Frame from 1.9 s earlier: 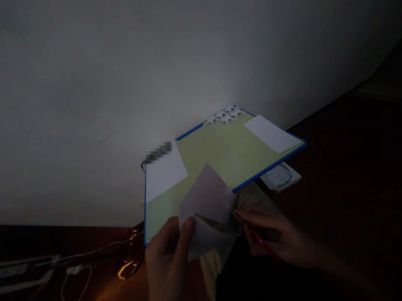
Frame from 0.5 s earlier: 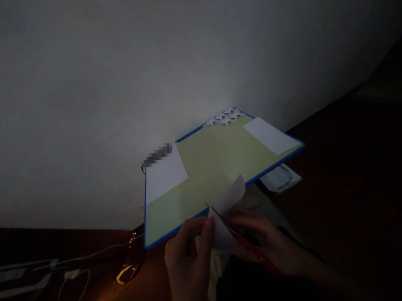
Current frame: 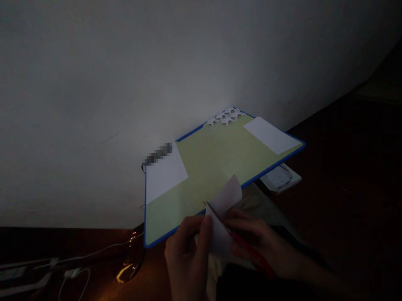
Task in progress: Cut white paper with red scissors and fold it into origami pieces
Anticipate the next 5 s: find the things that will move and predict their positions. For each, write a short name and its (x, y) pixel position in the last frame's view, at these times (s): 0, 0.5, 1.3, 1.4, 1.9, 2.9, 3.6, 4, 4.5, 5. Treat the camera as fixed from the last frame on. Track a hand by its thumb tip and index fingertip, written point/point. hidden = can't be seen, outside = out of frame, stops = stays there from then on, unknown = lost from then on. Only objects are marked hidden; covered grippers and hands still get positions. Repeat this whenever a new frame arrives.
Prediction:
red scissors: (231, 232) (230, 230) (230, 231) (230, 231) (231, 232) (221, 207) (207, 140) (200, 143) (183, 143) (182, 141)
creased white paper sheet: (218, 235) (216, 230) (218, 234) (217, 234) (218, 237) (214, 231) (181, 188) (174, 190) (165, 198) (159, 199)
white paper strip: (227, 196) (225, 192) (224, 194) (223, 193) (222, 194) (215, 175) (220, 185) stops
left hand: (210, 220)/(211, 226) (208, 214)/(209, 220) (208, 213)/(209, 218) (208, 213)/(209, 218) (209, 213)/(210, 218) (201, 189)/(200, 195) (177, 147)/(176, 152) (165, 155)/(169, 158) (153, 161)/(159, 164) (144, 164)/(151, 167)
right hand: (227, 249)/(211, 228) (224, 244)/(209, 226) (224, 243)/(211, 232) (224, 243)/(212, 234) (224, 244)/(214, 238) (209, 213)/(217, 218) (196, 140)/(201, 144) (200, 146)/(200, 142) (181, 147)/(180, 143) unknown

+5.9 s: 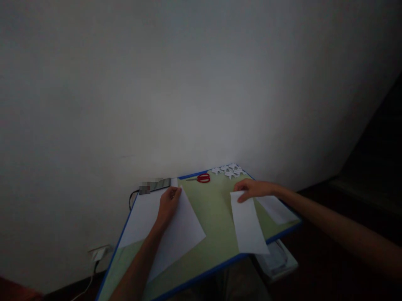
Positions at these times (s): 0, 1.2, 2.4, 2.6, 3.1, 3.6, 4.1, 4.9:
creased white paper sheet: (181, 232) (181, 231) (181, 225) (181, 226) (182, 220) (191, 184) stops
white paper strip: (247, 222) (271, 204) (267, 203) stops
left hand: (182, 188)/(181, 192) (185, 189)/(184, 193) (172, 185)/(172, 189) (171, 187)/(172, 190) (166, 186)/(168, 188) (194, 203)/(177, 181) (193, 205)/(179, 180) (196, 203)/(183, 180)
right hand: (239, 203)/(236, 197) (252, 194)/(251, 181) (191, 204)/(190, 205) (190, 200)/(191, 202) (187, 204)/(190, 204) (198, 181)/(198, 182) (197, 182)/(198, 184) (199, 179)/(201, 182)

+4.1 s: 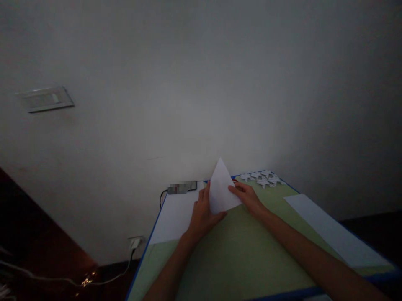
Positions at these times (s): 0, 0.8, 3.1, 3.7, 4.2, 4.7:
creased white paper sheet: (221, 190) (224, 190) (221, 192) (224, 198) stops
right hand: (229, 187)/(229, 190) (231, 183)/(233, 188) (232, 191)/(229, 183) stops

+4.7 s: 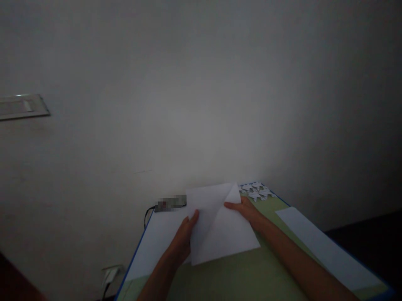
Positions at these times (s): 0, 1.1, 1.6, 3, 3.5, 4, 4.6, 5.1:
creased white paper sheet: (218, 222) (217, 222) (216, 218) (207, 160) (219, 177) (221, 183) (218, 170) (221, 174)
left hand: (199, 209)/(203, 211) (195, 209)/(201, 209) (199, 214)/(202, 212) (205, 148)/(198, 150) (206, 147)/(197, 143) (207, 145)/(197, 142) (209, 145)/(191, 128) (214, 149)/(204, 158)
right hand: (225, 204)/(224, 202) (227, 209)/(226, 206) (228, 206)/(223, 197) (215, 141)/(216, 141) (223, 143)/(227, 128) (223, 143)/(226, 145) (224, 140)/(227, 144) (226, 142)/(230, 143)

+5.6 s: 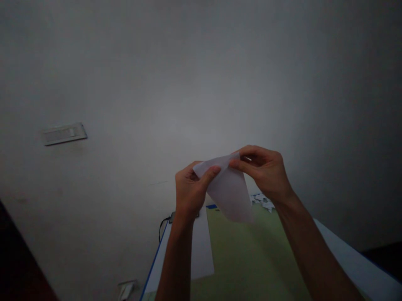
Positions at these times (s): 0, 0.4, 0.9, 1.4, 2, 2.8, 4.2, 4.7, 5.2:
creased white paper sheet: (228, 186) (228, 187) (229, 187) (229, 188) (228, 185) (228, 197) (208, 171) (199, 170) (204, 163)
left hand: (220, 166)/(215, 171) (220, 167)/(216, 172) (221, 168)/(216, 172) (221, 167)/(215, 174) (206, 165)/(212, 165) (198, 160)/(203, 168) (175, 159)/(186, 177) (161, 162)/(176, 177) (180, 155)/(180, 177)
right hand: (230, 162)/(234, 159) (230, 164)/(235, 157) (232, 158)/(235, 157) (233, 157)/(237, 157) (237, 157)/(241, 157) (234, 155)/(237, 156) (221, 173)/(220, 159) (221, 176)/(220, 166) (228, 161)/(225, 152)

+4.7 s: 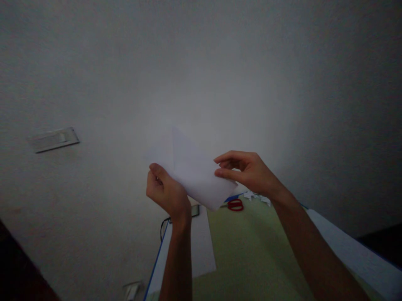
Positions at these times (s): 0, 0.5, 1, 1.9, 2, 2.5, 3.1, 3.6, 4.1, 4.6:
creased white paper sheet: (193, 170) (196, 162) (194, 161) (195, 156) (195, 154) (197, 158) (195, 160) (206, 149) (201, 145) (206, 151)
left hand: (153, 164)/(169, 178) (172, 156)/(174, 177) (172, 157)/(173, 180) (193, 157)/(195, 159) (193, 158)/(194, 159) (191, 155)/(195, 163) (184, 155)/(189, 175) (202, 161)/(203, 179) (195, 157)/(195, 175) (193, 160)/(186, 159)
right hand: (215, 174)/(213, 164) (221, 159)/(218, 150) (220, 161)/(216, 155) (221, 159)/(220, 151) (221, 159)/(220, 151) (220, 160)/(219, 153) (217, 161)/(216, 155) (229, 151)/(230, 146) (225, 151)/(225, 145) (222, 159)/(223, 155)

